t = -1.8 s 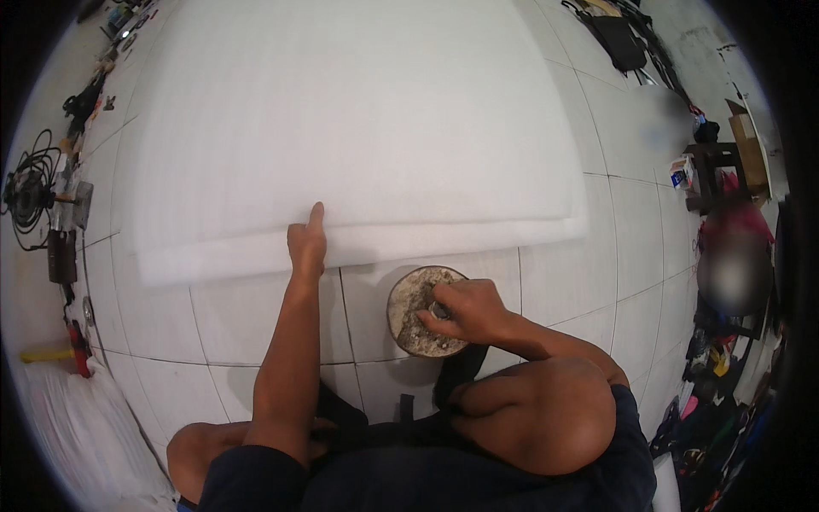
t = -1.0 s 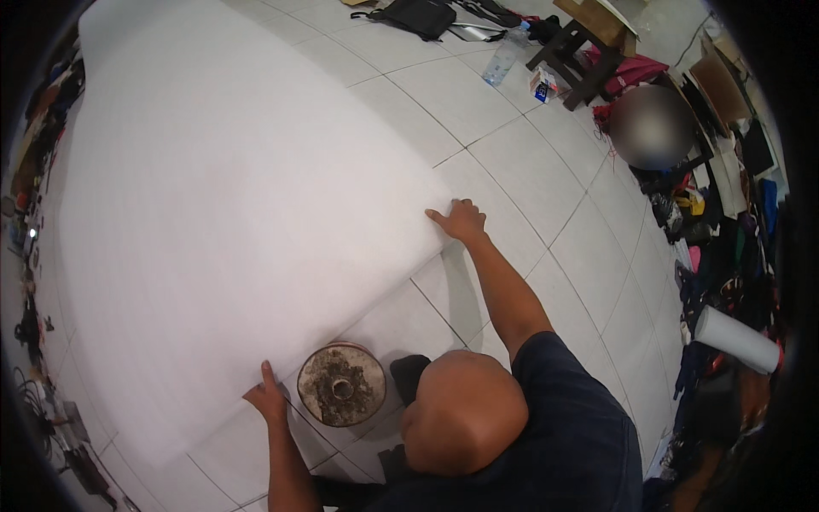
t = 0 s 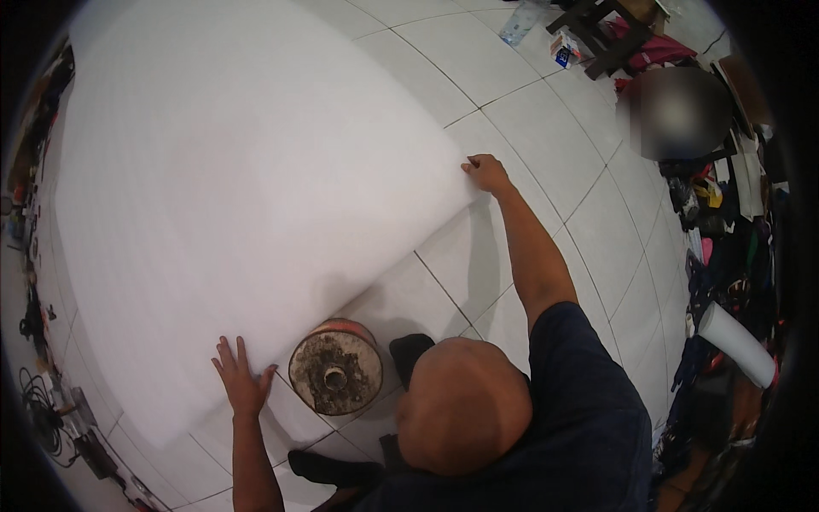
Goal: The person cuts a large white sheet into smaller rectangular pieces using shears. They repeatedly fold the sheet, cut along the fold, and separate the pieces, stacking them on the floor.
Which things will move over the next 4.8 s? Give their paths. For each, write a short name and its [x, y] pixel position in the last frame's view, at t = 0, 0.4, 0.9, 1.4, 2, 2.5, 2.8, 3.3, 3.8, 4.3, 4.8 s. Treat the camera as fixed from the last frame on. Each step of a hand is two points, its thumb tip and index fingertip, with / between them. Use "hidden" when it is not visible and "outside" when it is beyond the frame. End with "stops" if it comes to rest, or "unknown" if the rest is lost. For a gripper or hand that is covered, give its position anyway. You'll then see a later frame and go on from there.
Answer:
round concrete-filled can weight: [335, 369] [335, 369] [335, 369] [336, 369] [266, 293] [262, 282] stops
long white foam sheet roll: [243, 192] [238, 225] [221, 249] [180, 242] [174, 70] stops
left hand: [270, 369]/[236, 339] [272, 366]/[242, 340] [281, 361]/[252, 333] [285, 353]/[255, 328] [287, 364]/[255, 338] [269, 457]/[258, 436] outside/[219, 494] unknown
right hand: [462, 166]/[470, 159] [453, 167]/[475, 157] [434, 175]/[449, 147] [358, 378]/[358, 360] [273, 310]/[280, 289] [419, 431]/[412, 358] [636, 481]/[597, 415] [686, 182]/[657, 179] [658, 53]/[659, 66] outside outside

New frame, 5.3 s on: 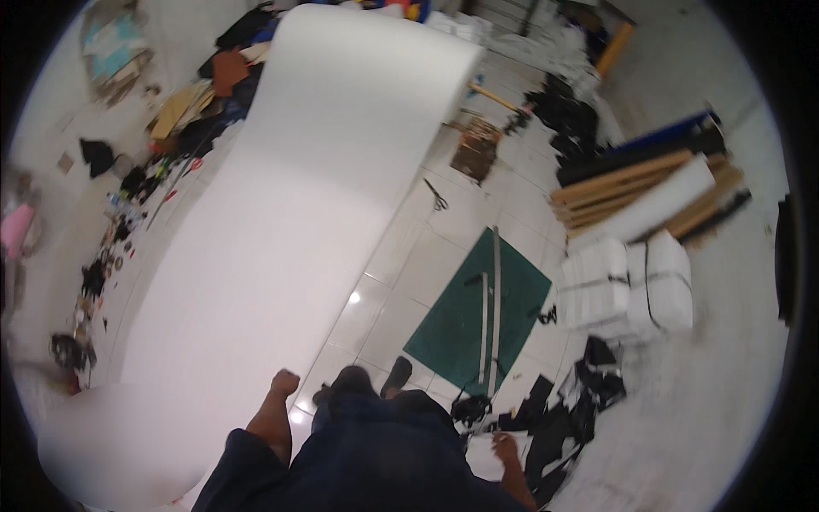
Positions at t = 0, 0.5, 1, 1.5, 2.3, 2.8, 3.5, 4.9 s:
long white foam sheet roll: [294, 218] [294, 218] [294, 218] [343, 207] [326, 220] [331, 218] [293, 256] [316, 201]
left hand: [288, 379]/[281, 377] [337, 297]/[332, 302] [365, 235]/[364, 241] [347, 285]/[356, 292] [340, 264]/[346, 276] [342, 267]/[340, 268] [344, 267]/[349, 274] [365, 229]/[350, 226]
right hand: [481, 435]/[480, 436] [496, 165]/[496, 171] [440, 137]/[449, 140] [419, 147]/[421, 151] [410, 164]/[405, 169] [379, 216]/[375, 214] [379, 215]/[376, 212] [381, 229]/[373, 223]

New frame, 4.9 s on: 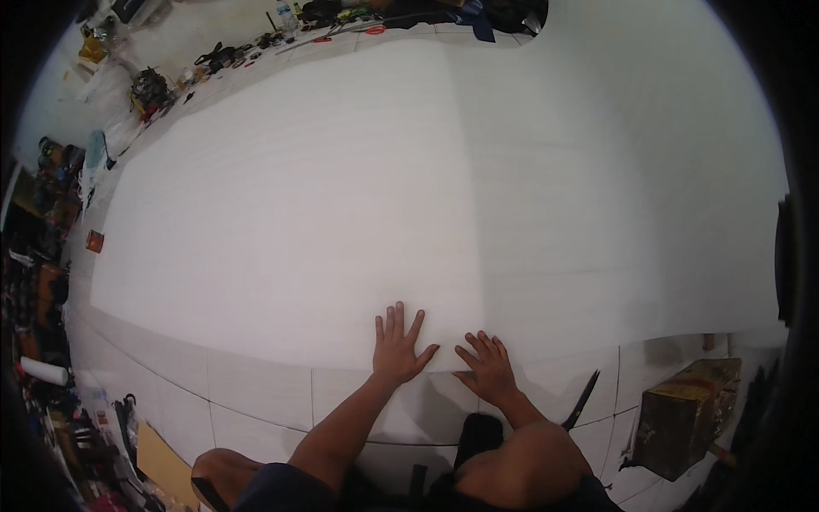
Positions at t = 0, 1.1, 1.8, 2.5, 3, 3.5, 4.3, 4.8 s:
long white foam sheet roll: [422, 205] [457, 229] [479, 255] [474, 246] [473, 233] [465, 222] [458, 222] [450, 217]
large black shears: [582, 399] [553, 404] [510, 395] [483, 375] [487, 336] [481, 290] [481, 250] [472, 197]
left hand: [436, 345]/[421, 310] [467, 374]/[466, 345] [472, 371]/[473, 357] [467, 372]/[469, 366] [463, 375]/[464, 366] [459, 377]/[460, 367] [485, 392]/[487, 352] [487, 393]/[487, 355]
right hand: [460, 375]/[462, 351] [481, 479]/[489, 456] [471, 497]/[481, 461] [473, 406]/[473, 414] [475, 361]/[479, 375] [473, 303]/[478, 332] [474, 259]/[479, 286] [468, 197]/[474, 225]

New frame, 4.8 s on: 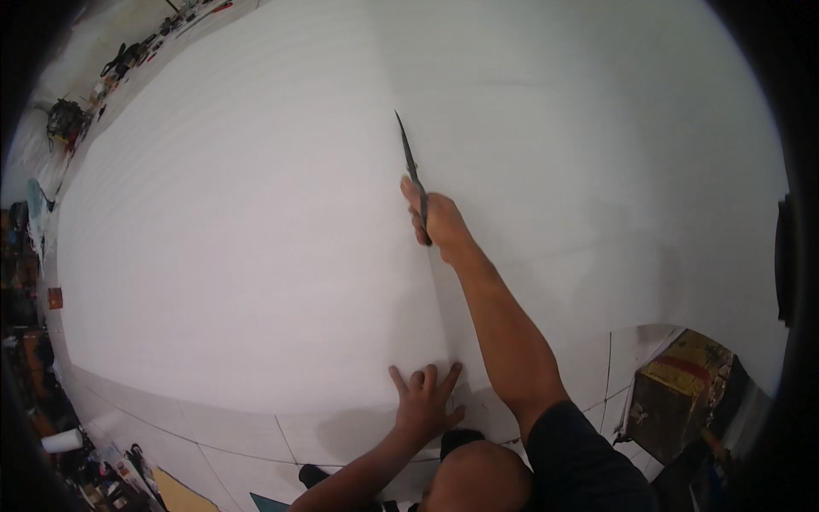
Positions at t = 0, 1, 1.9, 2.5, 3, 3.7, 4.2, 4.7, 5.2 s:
long white foam sheet roll: [390, 192] [408, 172] [413, 114] [401, 68] [396, 56] [572, 125] [626, 163] stops
large black shears: [413, 173] [399, 109] [396, 89] [382, 43] [375, 7] outside outside [604, 284] [588, 398]
left hand: [464, 409]/[458, 367] [386, 185]/[353, 157] [398, 216]/[363, 187] [345, 70]/[322, 59] [354, 80]/[330, 66] unknown
right hand: [406, 179]/[420, 212] [385, 112]/[398, 140] [391, 127]/[407, 158] [376, 75]/[393, 97] [369, 29]/[386, 48] outside/[369, 5] outside/[408, 11] [574, 345]/[588, 347] [558, 419]/[571, 415]

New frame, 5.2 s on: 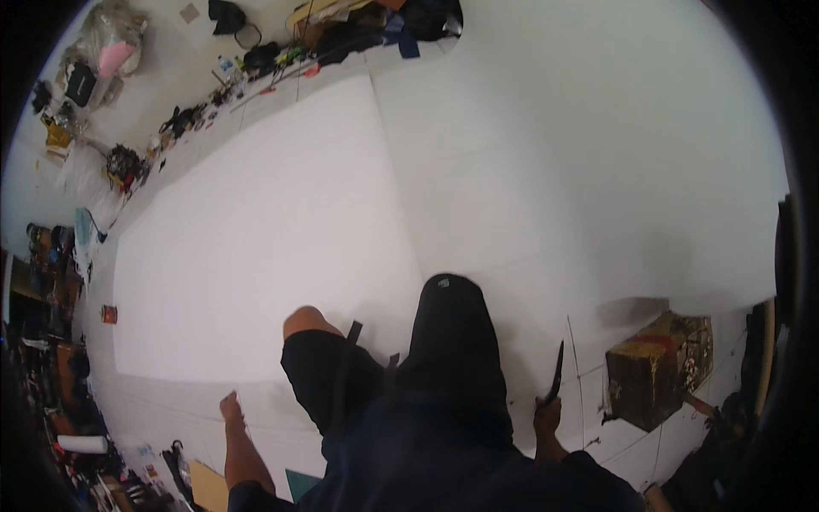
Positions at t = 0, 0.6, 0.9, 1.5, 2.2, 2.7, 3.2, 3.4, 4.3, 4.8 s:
long white foam sheet roll: [589, 173] [589, 173] [589, 173] [589, 173] [563, 204] [573, 241] [593, 194] [628, 162] outside outside
cut rectangular white foam sheet: [269, 237] [300, 287] [303, 287] [306, 295] [285, 253] [305, 267] [292, 278] stops
left hand: [238, 390]/[239, 395] [295, 378]/[308, 381] [303, 370]/[314, 373] [301, 371]/[310, 378] [304, 366]/[309, 376] [296, 368]/[302, 378] [293, 348]/[274, 332] [318, 358]/[310, 343] unknown
right hand: [541, 402]/[553, 399] [526, 270]/[538, 256] [425, 298]/[444, 290] [429, 306]/[445, 302] [470, 359]/[462, 316] [457, 326]/[475, 301] [472, 286]/[479, 279] [529, 236]/[534, 243] [660, 7]/[650, 32] outside

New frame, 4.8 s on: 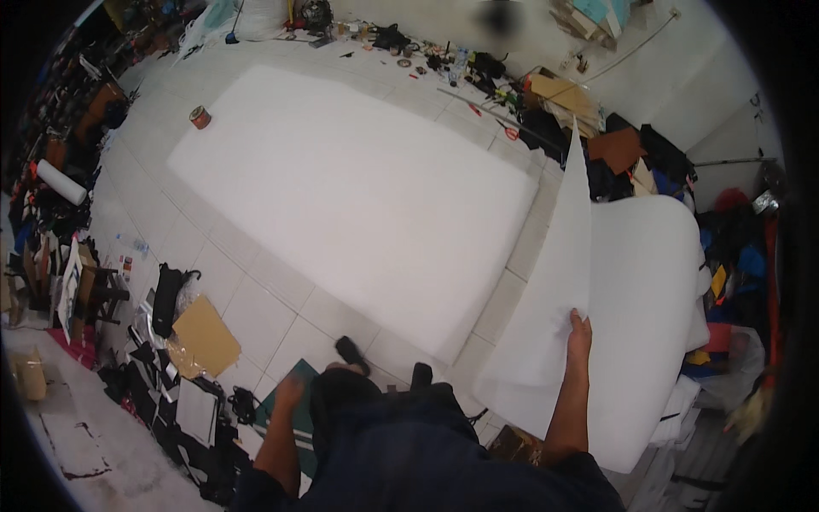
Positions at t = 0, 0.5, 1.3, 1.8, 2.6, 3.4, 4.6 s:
long white foam sheet roll: [608, 314] [511, 249] [284, 76] [206, 69] [178, 55] [188, 35] [219, 95]
left hand: [319, 383]/[313, 373] [245, 362]/[246, 359] [158, 205]/[161, 208] [135, 149]/[138, 148] [139, 131]/[140, 135] [188, 81]/[191, 83] [254, 92]/[254, 95]
right hand: [588, 321]/[587, 316] [489, 213]/[502, 215] [320, 81]/[339, 84] [247, 68]/[263, 68] [218, 73]/[227, 73] [211, 73]/[214, 74] [207, 125]/[208, 122]

